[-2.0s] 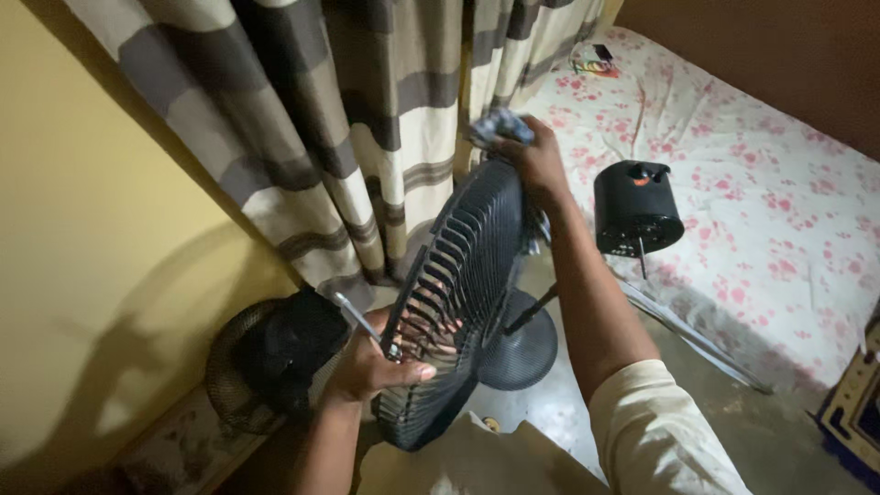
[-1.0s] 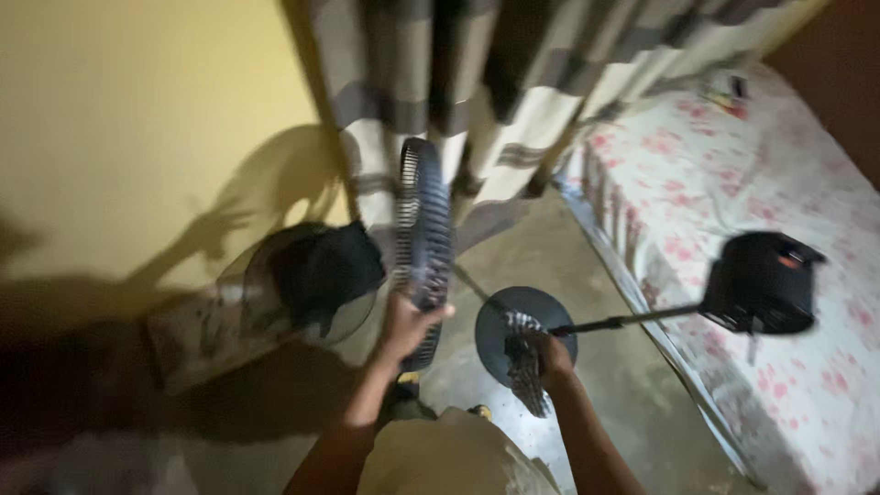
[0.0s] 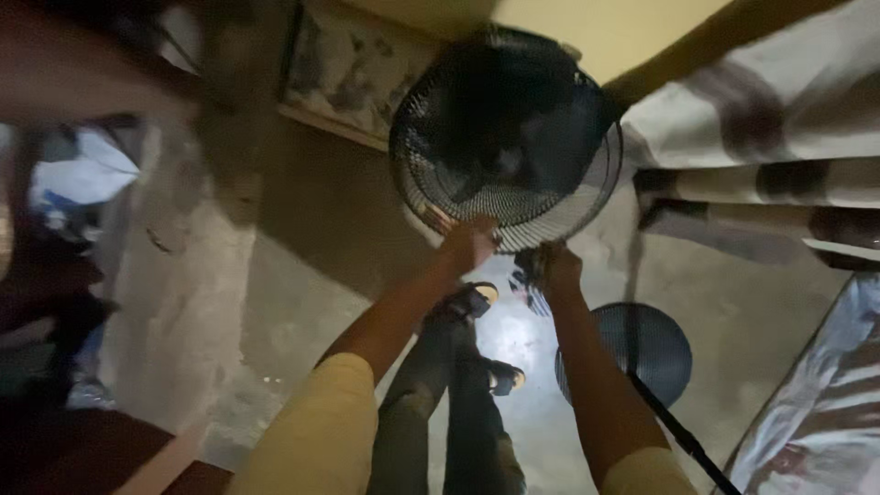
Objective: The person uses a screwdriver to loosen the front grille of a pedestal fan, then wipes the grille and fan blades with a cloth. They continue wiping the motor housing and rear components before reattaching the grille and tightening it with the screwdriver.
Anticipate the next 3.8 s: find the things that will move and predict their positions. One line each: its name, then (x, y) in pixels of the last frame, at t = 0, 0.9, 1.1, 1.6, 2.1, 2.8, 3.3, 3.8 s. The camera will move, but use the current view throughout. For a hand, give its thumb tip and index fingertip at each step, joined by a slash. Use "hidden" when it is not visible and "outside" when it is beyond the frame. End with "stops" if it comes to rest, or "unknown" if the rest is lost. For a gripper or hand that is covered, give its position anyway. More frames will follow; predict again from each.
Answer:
checkered cloth: (532, 278) (521, 248) (524, 251) (521, 319) (637, 400) outside outside outside
screwdriver with red and white handle: (481, 319) (434, 240) (448, 252) (459, 281) (593, 347) outside outside outside
black pedestal fan body: (660, 412) (660, 412) (660, 412) (660, 412) (660, 412) (660, 412) (660, 412) outside
left hand: (484, 248)/(483, 243) (441, 241)/(441, 237) (455, 245)/(453, 244) (477, 266)/(484, 278) (631, 352)/(633, 365) outside outside outside
right hand: (543, 235)/(537, 245) (544, 217)/(536, 217) (544, 223)/(539, 222) (549, 295)/(535, 291) (693, 413)/(675, 378) outside outside outside

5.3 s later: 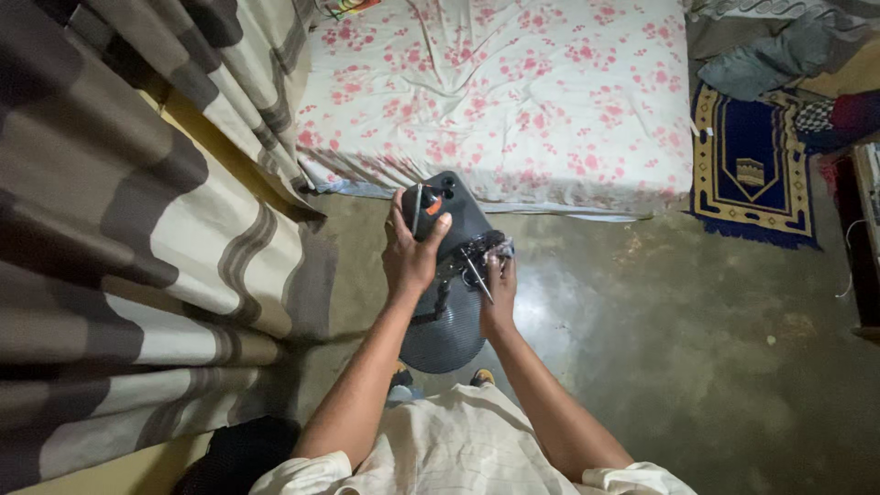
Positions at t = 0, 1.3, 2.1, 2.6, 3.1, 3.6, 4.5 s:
checkered cloth: (495, 256) (468, 240) (472, 262) (528, 176) (446, 161) (465, 178) (459, 303)
screwdriver with red and white handle: (417, 220) (417, 205) (415, 210) (420, 217) (414, 213) (407, 219) (388, 238)
black pedestal fan body: (454, 245) (449, 229) (453, 230) (455, 236) (452, 235) (446, 236) (436, 247)
left hand: (448, 219)/(398, 190) (445, 202)/(397, 178) (443, 209)/(395, 181) (446, 220)/(401, 188) (441, 213)/(398, 185) (431, 219)/(389, 185) (400, 234)/(367, 210)
right hand: (498, 257)/(494, 243) (455, 270)/(454, 251) (471, 288)/(479, 266) (518, 219)/(519, 187) (466, 184)/(453, 160) (466, 200)/(462, 193) (452, 280)/(445, 283)

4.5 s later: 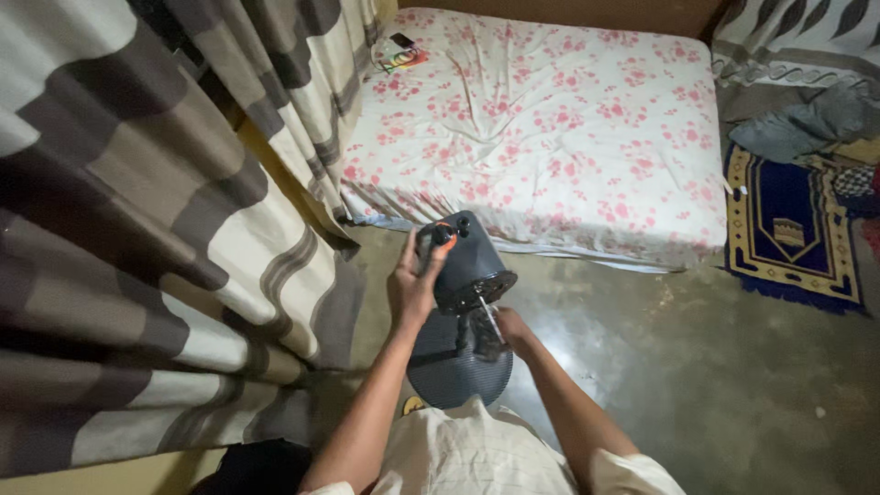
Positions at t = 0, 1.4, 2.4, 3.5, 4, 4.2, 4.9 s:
checkered cloth: (485, 331) (396, 263) (439, 223) (479, 323) (500, 322) (494, 331) (495, 287)
screwdriver with red and white handle: (425, 257) (548, 312) (504, 204) (494, 203) (587, 283) (554, 332) (550, 225)
black pedestal fan body: (467, 272) (489, 265) (483, 259) (472, 262) (493, 276) (501, 283) (498, 202)
left hand: (437, 253)/(407, 230) (381, 248)/(375, 233) (455, 203)/(454, 212) (467, 290)/(457, 288) (488, 306)/(479, 293) (493, 317)/(488, 302) (495, 274)/(490, 257)
right hand: (480, 307)/(473, 311) (525, 324)/(528, 320) (499, 228)/(511, 221) (491, 228)/(502, 225) (559, 279)/(564, 287) (532, 332)/(533, 327) (514, 282)/(520, 259)

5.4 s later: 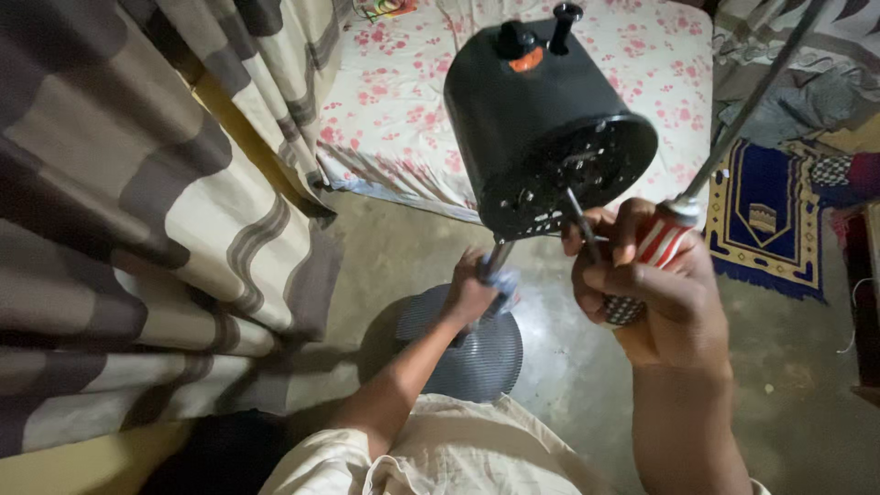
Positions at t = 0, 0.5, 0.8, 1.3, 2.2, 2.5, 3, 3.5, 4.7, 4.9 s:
checkered cloth: (498, 286) (517, 278) (503, 285) (475, 282) (448, 256) (444, 269) (434, 244) (436, 197) (532, 285) (543, 277)
screwdriver with red and white handle: (687, 199) (706, 204) (613, 223) (610, 235) (541, 232) (522, 256) (517, 273) (516, 276) (618, 259) (621, 228)
black pedestal fan body: (543, 151) (553, 147) (521, 177) (497, 184) (482, 205) (470, 220) (480, 235) (503, 241) (503, 229) (506, 227)
left hand: (502, 273)/(496, 262) (519, 278)/(519, 261) (521, 250)/(521, 237) (491, 273)/(480, 275) (429, 226)/(441, 221) (424, 218)/(449, 216) (441, 232)/(454, 228) (486, 241)/(478, 226) (487, 202)/(494, 180) (503, 188)/(515, 163)
right hand: (596, 273)/(625, 257) (604, 277)/(636, 262) (545, 282)/(573, 274) (535, 284)/(557, 272) (496, 267)/(511, 259) (479, 288)/(494, 284) (483, 305)/(486, 295) (488, 311)/(493, 303) (571, 279)/(578, 268) (593, 249)/(597, 235)

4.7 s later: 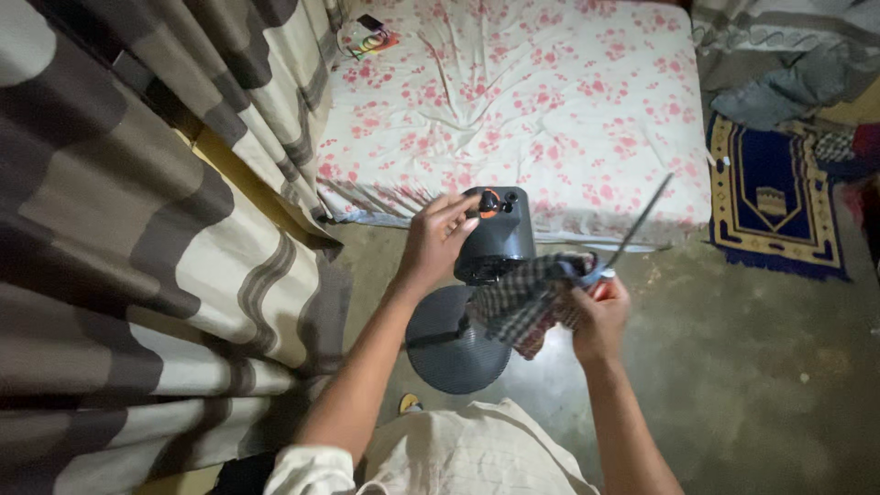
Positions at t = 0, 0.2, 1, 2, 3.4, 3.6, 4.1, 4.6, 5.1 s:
checkered cloth: (531, 298) (541, 289) (538, 246) (482, 221) (441, 258) (429, 255) (429, 254) (420, 261) (416, 260)
screwdriver with red and white handle: (612, 264) (611, 233) (505, 166) (503, 227) (471, 185) (477, 184) (474, 187) (470, 197) (469, 201)
black pedestal fan body: (494, 247) (498, 244) (492, 246) (456, 249) (488, 252) (492, 251) (489, 253) (488, 259) (484, 264)
left hand: (474, 223)/(479, 201) (490, 207)/(498, 182) (487, 204)/(480, 189) (499, 230)/(497, 203) (480, 200)/(463, 190) (481, 198)/(465, 196) (479, 202)/(463, 198) (478, 209)/(461, 198) (475, 219)/(458, 200)
right hand: (569, 289)/(574, 277) (587, 257)/(589, 242) (510, 197)/(519, 164) (498, 249)/(493, 237) (495, 195)/(495, 195) (499, 191)/(500, 195) (501, 204)/(495, 202) (497, 201)/(494, 203) (493, 208)/(488, 211)

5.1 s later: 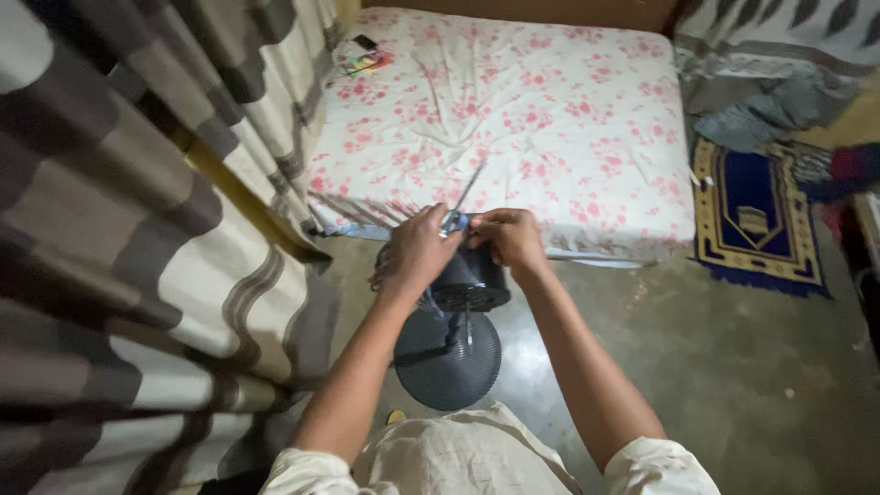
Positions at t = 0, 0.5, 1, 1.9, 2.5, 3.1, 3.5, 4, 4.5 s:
checkered cloth: (401, 272) (393, 260) (392, 245) (452, 228) (428, 273) (397, 264) (389, 267) (448, 239) (395, 261)
left hand: (460, 232)/(444, 214) (455, 233)/(446, 221) (440, 240)/(446, 230) (454, 233)/(457, 219) (476, 242)/(475, 226) (479, 226)/(460, 229) (467, 232)/(453, 224) (457, 237)/(458, 229) (462, 232)/(457, 226)
right hand: (478, 221)/(473, 225) (476, 225)/(475, 225) (478, 228)/(475, 227) (484, 228)/(479, 228) (500, 221)/(495, 223) (497, 223)/(495, 230) (489, 226)/(487, 232) (480, 228)/(481, 231) (482, 224)/(484, 228)

